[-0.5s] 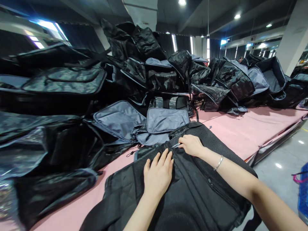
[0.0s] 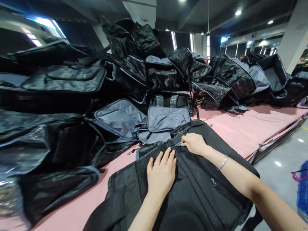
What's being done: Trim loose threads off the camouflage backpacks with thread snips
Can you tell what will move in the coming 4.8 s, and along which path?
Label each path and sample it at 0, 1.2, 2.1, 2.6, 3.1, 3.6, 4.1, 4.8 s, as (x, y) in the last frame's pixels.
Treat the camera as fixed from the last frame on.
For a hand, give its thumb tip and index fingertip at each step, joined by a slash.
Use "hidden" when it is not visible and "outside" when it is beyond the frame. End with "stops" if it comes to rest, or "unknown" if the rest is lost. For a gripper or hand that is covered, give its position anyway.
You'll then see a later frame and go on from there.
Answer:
camouflage backpack with black mesh back: (178, 186) (178, 186) (173, 185) (173, 199) (186, 194) (190, 192) (148, 195) (139, 208)
red-handled thread snips: (180, 143) (181, 143) (195, 143) (201, 149) (276, 190) (270, 221) (232, 230) outside
left hand: (174, 160)/(174, 151) (174, 161)/(175, 152) (192, 200)/(188, 178) unknown
right hand: (181, 144)/(184, 143) (182, 143)/(183, 143) (186, 138)/(187, 137) (190, 143)/(190, 143) (268, 172)/(263, 167) (270, 198)/(260, 186) (225, 213)/(217, 197) outside

